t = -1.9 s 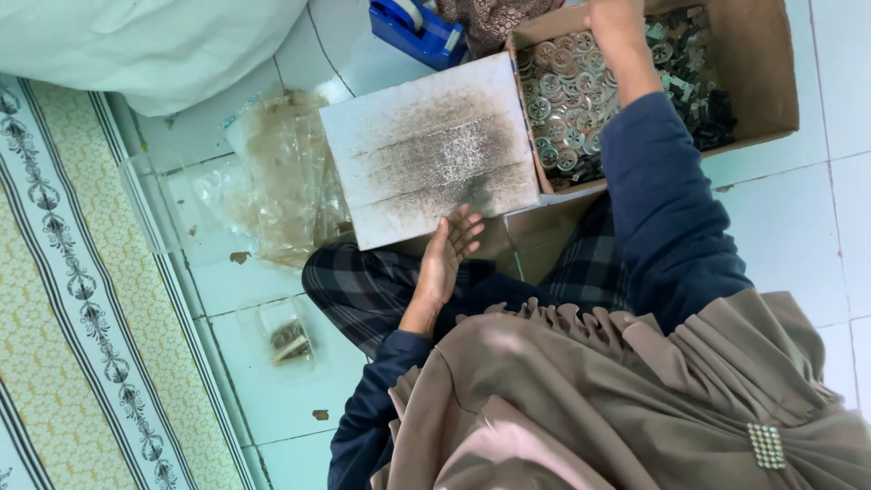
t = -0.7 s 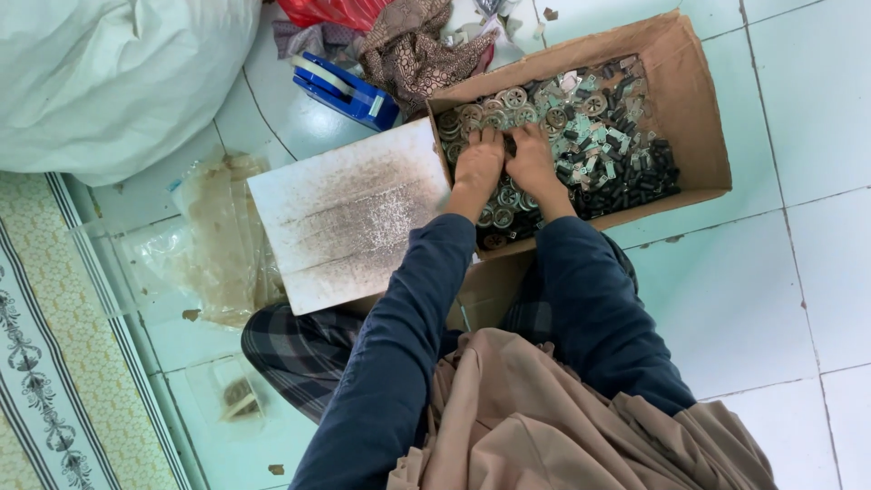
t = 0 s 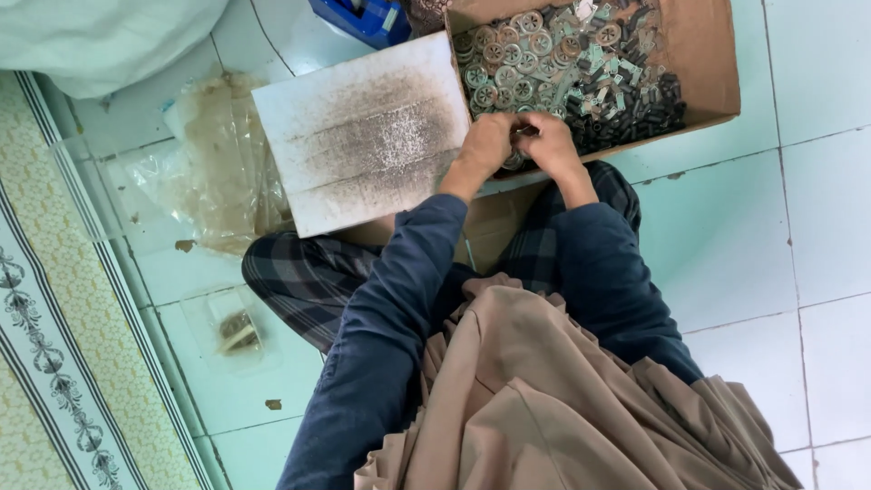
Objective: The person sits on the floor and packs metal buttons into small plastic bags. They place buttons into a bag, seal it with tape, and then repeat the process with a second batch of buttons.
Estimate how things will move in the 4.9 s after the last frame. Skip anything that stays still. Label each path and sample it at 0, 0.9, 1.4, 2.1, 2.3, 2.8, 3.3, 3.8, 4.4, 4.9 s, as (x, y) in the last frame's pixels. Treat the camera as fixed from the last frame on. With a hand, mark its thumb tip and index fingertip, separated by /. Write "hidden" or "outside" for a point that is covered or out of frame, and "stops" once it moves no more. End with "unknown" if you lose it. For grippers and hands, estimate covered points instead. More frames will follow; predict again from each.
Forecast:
silver metal button: hidden (477, 131) (474, 132) (393, 118) (353, 109) (356, 103) (348, 97) stops
copper-tinted metal button: hidden (510, 129) (510, 127) (420, 109) (388, 96) (380, 94) (372, 88) stops
left hand: (503, 129)/(516, 128) (477, 135)/(478, 121) (475, 136)/(476, 122) (397, 120)/(396, 108) (355, 114)/(353, 99) (355, 107)/(345, 86) (492, 101)/(502, 84) (509, 134)/(516, 123) (524, 125)/(519, 115) (511, 113)/(511, 110)
right hand: (509, 135)/(509, 119) (505, 131)/(504, 120) (515, 122)/(517, 111) (429, 105)/(426, 97) (398, 91)/(391, 87) (388, 89)/(384, 81) (511, 91)/(509, 83) (525, 133)/(527, 120) (535, 116)/(533, 107) (538, 116)/(539, 108)

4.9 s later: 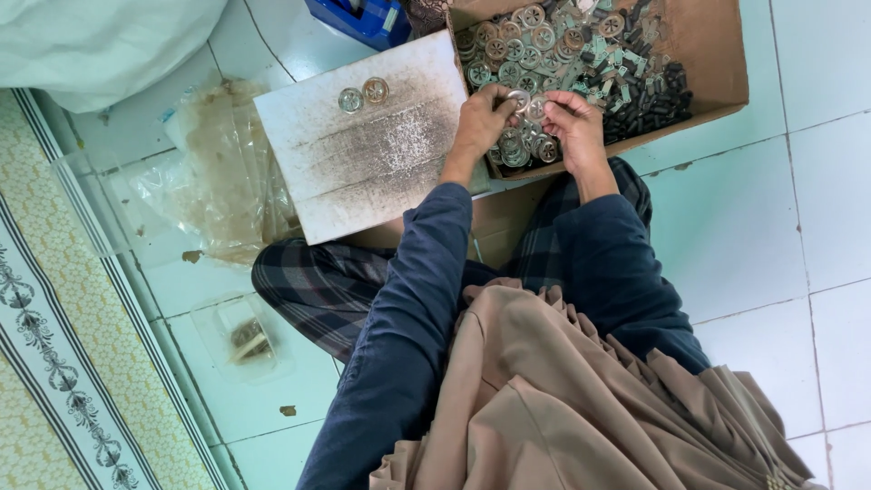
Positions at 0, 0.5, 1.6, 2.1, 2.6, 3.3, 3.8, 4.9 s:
silver metal button: (517, 102) (493, 117) (356, 113) stops
silver metal button: (540, 108) (522, 101) (380, 105) stops
bronze-tinted metal button: hidden hidden hidden hidden hidden (509, 121) (379, 131) (355, 134)
silver metal button: hidden hidden hidden hidden hidden (525, 90) (403, 117) (378, 128)
left hand: (516, 103)/(515, 100) (485, 119)/(488, 118) (347, 114)/(339, 103) (475, 84)/(485, 71) (503, 124)/(503, 117) (510, 108)/(513, 104) (376, 132)/(373, 127) (433, 106)/(433, 92)
right hand: (543, 105)/(544, 96) (529, 102)/(534, 95) (382, 104)/(379, 93) (506, 79)/(503, 70) (522, 107)/(508, 92) (530, 92)/(531, 89) (411, 114)/(410, 107) (452, 91)/(453, 84)

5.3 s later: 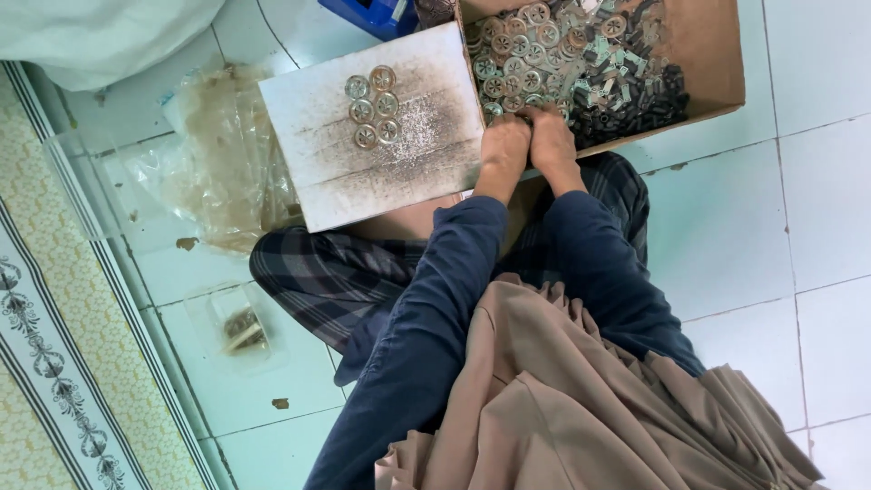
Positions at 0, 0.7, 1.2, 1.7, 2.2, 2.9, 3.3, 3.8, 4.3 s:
silver metal button: hidden hidden (507, 118) (467, 125) (366, 155) (372, 149) stops
copper-tinted metal button: hidden hidden (528, 116) (512, 112) (386, 149) (391, 146) stops
left hand: (516, 128)/(519, 124) (505, 120)/(508, 120) (514, 115)/(514, 108) (459, 131)/(456, 130) (360, 155)/(359, 159) (414, 122)/(408, 115) (523, 124)/(527, 111) (511, 108)/(514, 100) (511, 107)/(515, 103)
right hand: (523, 125)/(520, 108) (530, 124)/(523, 106) (535, 116)/(540, 105) (515, 107)/(514, 100) (392, 147)/(389, 136) (449, 116)/(445, 107) (540, 107)/(542, 97) (533, 96)/(531, 91) (538, 88)/(533, 85)

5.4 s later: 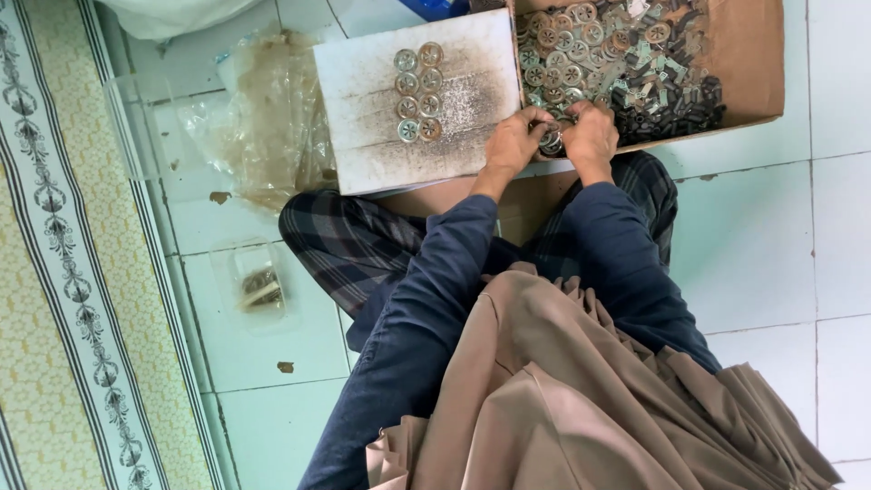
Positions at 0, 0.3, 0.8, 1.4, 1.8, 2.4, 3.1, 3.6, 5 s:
silver metal button: (548, 137) (530, 135) (405, 167) (390, 172) (389, 176) (389, 176) hidden hidden hidden
shiny metal button: (569, 120) (576, 112) (440, 154) (431, 162) stops
small clear plastic bag: hidden hidden hidden hidden hidden (280, 180) (352, 207) (374, 165) (363, 154)
left hand: (543, 127)/(550, 122) (525, 133)/(525, 129) (402, 162)/(401, 160) (391, 169)/(384, 160) (300, 192)/(278, 177) (277, 185)/(277, 184) (188, 172)/(188, 162) (413, 204)/(380, 181) (339, 173)/(339, 150)
right hand: (564, 123)/(570, 116) (577, 108)/(582, 104) (447, 151)/(447, 145) (431, 152)/(429, 145) (322, 190)/(305, 179) (316, 183)/(296, 167) (387, 201)/(383, 196) (392, 162)/(404, 162) (390, 147)/(383, 143)

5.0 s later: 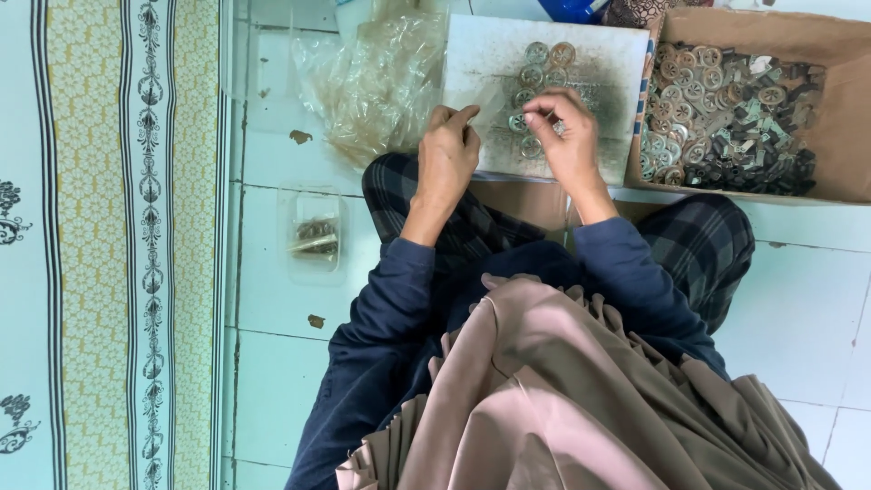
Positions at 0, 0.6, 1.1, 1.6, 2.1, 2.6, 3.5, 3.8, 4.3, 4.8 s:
silver metal button: hidden hidden (440, 187) (534, 135) hidden hidden hidden hidden hidden hidden
shiny metal button: (531, 147) (531, 147) (531, 147) (531, 147) (531, 147) (531, 147) (533, 148) (535, 146) (564, 93) (534, 81)
small clear plastic bag: (497, 116) (514, 79) (506, 75) (490, 82) (500, 98) (506, 118) (509, 99) (516, 102) (510, 109) (511, 93)
left hand: (466, 128)/(473, 105) (482, 81)/(499, 45) (484, 72)/(497, 82) (474, 93)/(493, 55) (498, 97)/(515, 69) (468, 96)/(502, 71) (476, 105)/(489, 73) (486, 110)/(497, 64) (478, 118)/(500, 95) (496, 97)/(501, 48)
right hand: (526, 116)/(524, 110) (553, 101)/(552, 88) (448, 180)/(442, 168) (527, 134)/(528, 131) (553, 93)/(519, 85) (539, 85)/(538, 80) (525, 159)/(535, 139) (528, 156)/(540, 136) (559, 94)/(574, 79) (533, 67)/(538, 34)

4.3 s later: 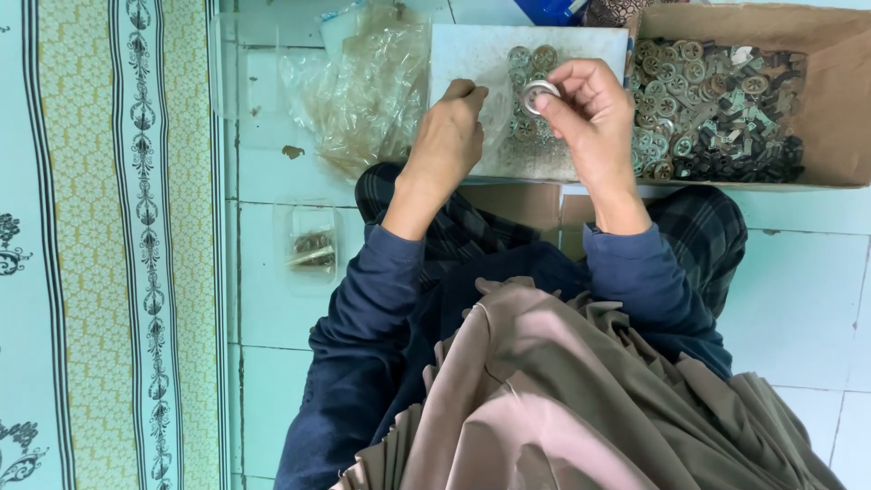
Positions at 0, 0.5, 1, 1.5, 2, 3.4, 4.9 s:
silver metal button: (531, 104) (531, 104) (531, 104) hidden hidden hidden (528, 62)
shiny metal button: (540, 97) (508, 87) hidden hidden hidden hidden hidden
small clear plastic bag: (490, 114) (488, 100) (478, 93) (479, 105) (473, 92) (483, 92) (484, 87)
left hand: (459, 125)/(480, 102) (474, 105)/(476, 57) (449, 102)/(456, 60) (450, 115)/(459, 73) (446, 99)/(456, 50) (445, 103)/(469, 51) (453, 94)/(465, 40)
right hand: (535, 98)/(548, 83) (505, 75)/(507, 42) (522, 126)/(534, 114) (539, 116)/(544, 107) (512, 55)/(502, 50) (521, 56)/(508, 54) (525, 72)/(525, 64)

